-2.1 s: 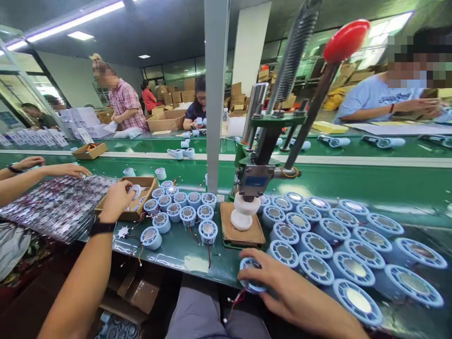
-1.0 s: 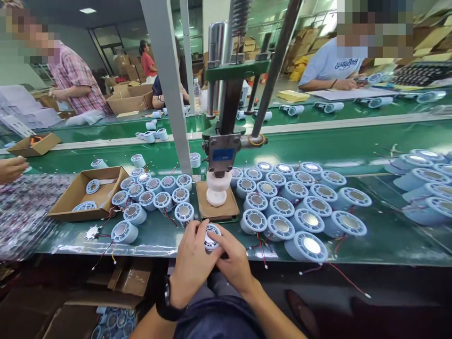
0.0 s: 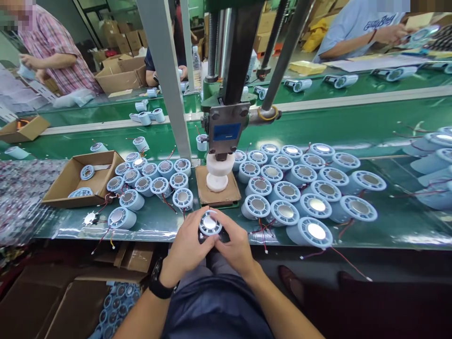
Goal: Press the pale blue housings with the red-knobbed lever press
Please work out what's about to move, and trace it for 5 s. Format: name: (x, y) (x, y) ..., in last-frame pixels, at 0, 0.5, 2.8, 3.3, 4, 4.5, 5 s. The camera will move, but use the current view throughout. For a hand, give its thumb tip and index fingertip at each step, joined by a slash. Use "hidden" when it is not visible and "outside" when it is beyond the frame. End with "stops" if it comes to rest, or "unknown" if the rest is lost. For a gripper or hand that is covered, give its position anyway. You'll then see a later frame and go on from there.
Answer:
pale blue housing: (210, 227) (211, 226) (163, 227) (157, 203) stops
round slotted blue cover: (210, 222) (210, 221) (163, 221) (156, 200) stops
pale blue housing: hidden hidden hidden hidden (224, 237) (220, 227) (216, 225)
round slotted blue cover: hidden hidden hidden hidden (101, 182) (219, 223) (215, 220)
left hand: (211, 233)/(210, 208) (211, 232)/(212, 208) (170, 233)/(165, 213) (121, 213)/(125, 197) (100, 182)/(104, 178) (215, 218)/(234, 220) (216, 231)/(208, 202)
right hand: (215, 231)/(209, 214) (211, 230)/(224, 204) unknown

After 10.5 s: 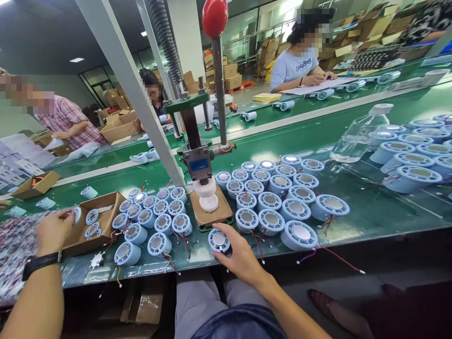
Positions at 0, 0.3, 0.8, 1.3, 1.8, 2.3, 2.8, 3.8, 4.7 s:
red-knobbed press lever: (220, 80) (220, 80) (220, 80) (220, 80) (220, 80) (220, 80) (219, 89) (251, 175) (216, 85)
pale blue housing: (220, 241) (218, 244) (216, 244) (216, 243) (216, 243) (216, 245) (198, 204) (206, 199) (207, 246)
round slotted blue cover: hidden (208, 247) (216, 241) (215, 240) (216, 240) (216, 242) (198, 200) hidden (207, 243)
right hand: (217, 250)/(211, 226) (217, 253)/(212, 225) (218, 253)/(213, 226) (216, 253)/(210, 234) (225, 253)/(218, 224) (227, 255)/(211, 230) outside/(188, 19) (285, 235)/(264, 242) (221, 188)/(208, 169)

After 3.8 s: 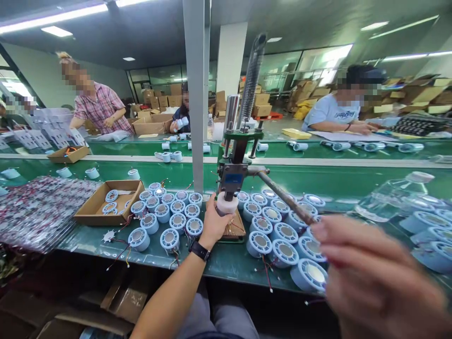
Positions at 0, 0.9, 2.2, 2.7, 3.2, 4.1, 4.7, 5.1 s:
red-knobbed press lever: (290, 202) (278, 117) stops
pale blue housing: (178, 223) (178, 223) hidden hidden hidden (187, 222) hidden hidden
pale blue housing: (169, 241) (169, 241) hidden hidden hidden (182, 242) (198, 284) (415, 264)
pale blue housing: (225, 211) (217, 255) (196, 259) (207, 263) hidden hidden hidden hidden
round slotted blue cover: hidden (217, 252) (196, 256) (207, 261) hidden hidden hidden hidden
pale blue housing: (194, 229) (194, 229) (199, 235) (211, 236) hidden hidden hidden hidden
pale blue housing: (192, 212) (192, 212) (192, 212) (193, 211) (192, 212) (202, 232) (207, 249) outside
left hand: (236, 217)/(218, 193) (219, 266)/(215, 238) (179, 227)/(186, 217) (187, 218)/(193, 207) (187, 219)/(193, 208) (183, 229)/(190, 219) (192, 207)/(196, 199) (199, 209)/(203, 202)
right hand: (330, 258)/(303, 260) (260, 204)/(255, 184) (194, 275)/(192, 244) (201, 285)/(204, 249) unknown

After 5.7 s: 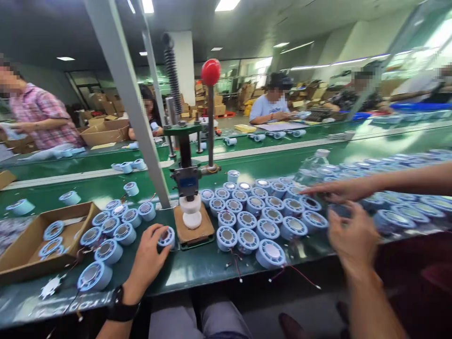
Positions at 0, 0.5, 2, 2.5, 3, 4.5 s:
pale blue housing: (166, 238) (168, 269) hidden hidden hidden hidden
pale blue housing: (233, 176) (233, 176) (240, 174) (255, 170) (186, 282) (175, 274)
pale blue housing: (131, 188) (131, 188) (131, 188) (144, 187) (142, 185) hidden
left hand: (166, 243)/(167, 230) (144, 250)/(148, 247) unknown
right hand: (323, 211)/(330, 200) (169, 282)/(157, 270) (240, 171)/(242, 168) (245, 170)/(247, 162) (192, 292)/(173, 289) (176, 282)/(164, 277)

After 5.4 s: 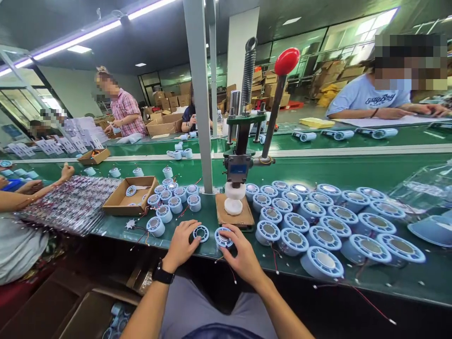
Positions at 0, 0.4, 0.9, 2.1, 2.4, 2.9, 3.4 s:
red-knobbed press lever: (275, 108) (275, 108) (275, 108) (272, 113) (272, 113) (276, 115) (291, 131)
pale blue housing: (224, 238) (219, 238) (221, 238) (224, 203) (226, 201) (234, 198) (232, 203)
round slotted blue cover: (201, 234) (219, 235) (220, 234) (223, 199) (226, 198) (234, 194) hidden
left hand: (200, 236)/(202, 224) (217, 244)/(215, 219) (221, 245)/(212, 219) (230, 206)/(225, 194) (234, 205)/(230, 190) (241, 210)/(237, 189) (229, 205)/(227, 189)
right hand: (224, 247)/(218, 235) (222, 248)/(222, 221) (223, 248)/(230, 217) (291, 38)/(282, 74) (285, 43)/(277, 75) (296, 42)/(284, 68) (304, 121)/(316, 85)

